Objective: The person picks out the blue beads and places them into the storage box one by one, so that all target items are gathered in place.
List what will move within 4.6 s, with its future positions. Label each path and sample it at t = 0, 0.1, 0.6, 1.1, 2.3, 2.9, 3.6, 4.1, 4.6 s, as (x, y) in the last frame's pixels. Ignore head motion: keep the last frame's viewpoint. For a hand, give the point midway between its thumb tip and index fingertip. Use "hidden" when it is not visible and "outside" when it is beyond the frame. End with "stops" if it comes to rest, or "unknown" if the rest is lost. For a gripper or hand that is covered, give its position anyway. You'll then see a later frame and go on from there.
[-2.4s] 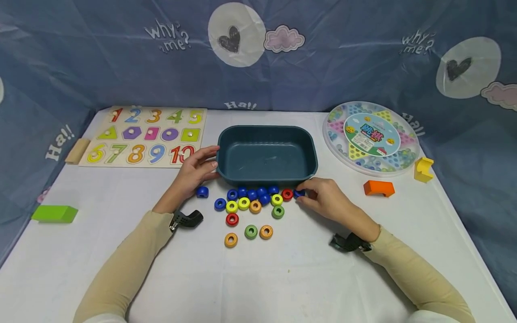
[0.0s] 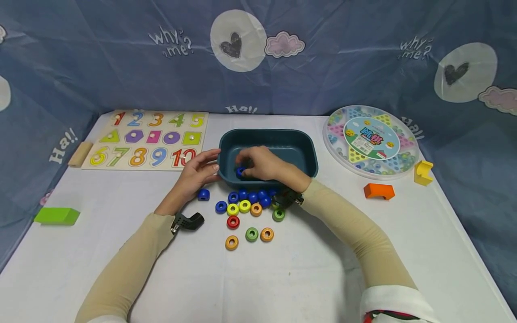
blue bead: (204, 195) (204, 195) (204, 195) hidden (208, 194) (259, 159) (251, 167) stops
right hand: (233, 168) (231, 165) (209, 184) (199, 203) (198, 197) (249, 160) (248, 165) (247, 160) (214, 202)

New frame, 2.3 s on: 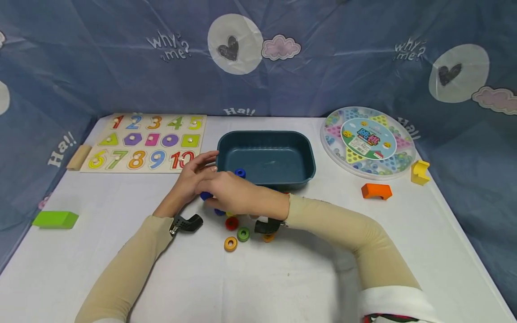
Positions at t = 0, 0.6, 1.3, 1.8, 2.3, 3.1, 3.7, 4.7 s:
blue bead: (206, 196) (257, 160) (249, 168) (230, 169) stops
blue bead: (220, 212) (220, 212) (220, 212) (220, 212) (220, 212) (219, 208) (260, 157) (253, 168)
right hand: (197, 198) (247, 161) (246, 166) (244, 161) (212, 204) (209, 210) (251, 157) (247, 166)

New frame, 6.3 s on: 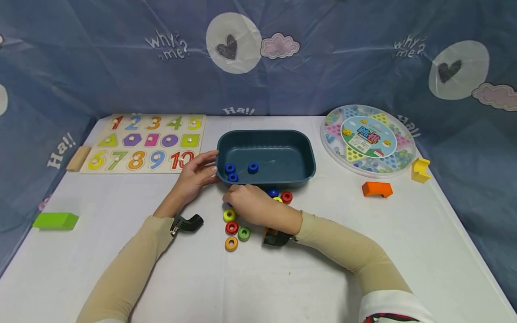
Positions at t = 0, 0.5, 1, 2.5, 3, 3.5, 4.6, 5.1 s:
blue bead: (230, 205) (226, 203) (264, 161) (254, 167) stops
blue bead: (273, 194) (273, 194) (273, 194) (273, 194) hidden hidden (267, 169) (266, 167)
right hand: (226, 205) (220, 204) (256, 160) (269, 173) (266, 197) (264, 201) (262, 175) (259, 166)

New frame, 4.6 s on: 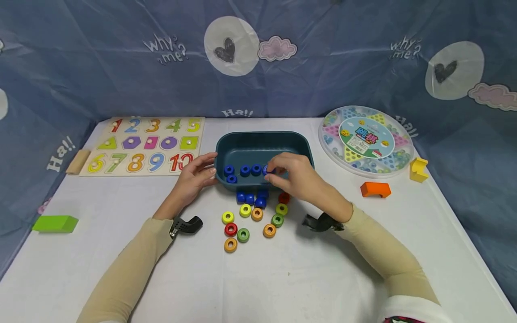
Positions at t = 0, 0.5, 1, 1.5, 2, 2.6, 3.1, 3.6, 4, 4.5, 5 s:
blue bead: (266, 170) (265, 168) (255, 174) (255, 174) (250, 177) stops
blue bead: (260, 203) (260, 203) (260, 203) (260, 203) (260, 203) (261, 208) (261, 209) (265, 179) (267, 156) (263, 170) (261, 172)
right hand: (261, 176) (258, 168) (248, 172) (248, 169) (252, 182) (253, 209) (252, 210) (258, 182) (260, 159) (259, 166) (256, 169)

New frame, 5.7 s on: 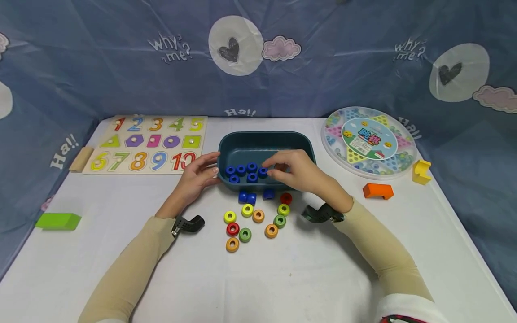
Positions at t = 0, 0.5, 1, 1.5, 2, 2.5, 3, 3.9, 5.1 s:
blue bead: (269, 194) (269, 194) (264, 201) (260, 202) (262, 206) (269, 171) (270, 168) stops
right hand: (261, 171) (263, 200) (261, 205) (253, 202) (256, 205) (266, 176) (266, 168) (255, 168) (246, 203)

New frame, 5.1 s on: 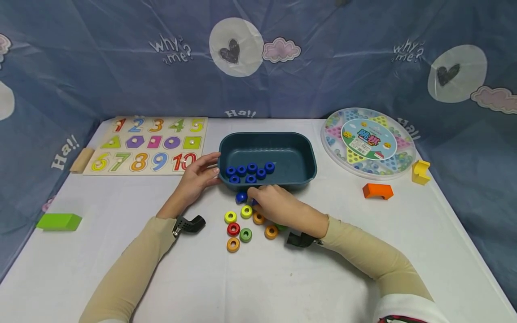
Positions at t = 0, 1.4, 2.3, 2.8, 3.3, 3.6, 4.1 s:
blue bead: (254, 202) (274, 174) stops
right hand: (246, 204) (272, 172) (256, 173) (235, 206) (240, 209) (243, 208) (240, 204)

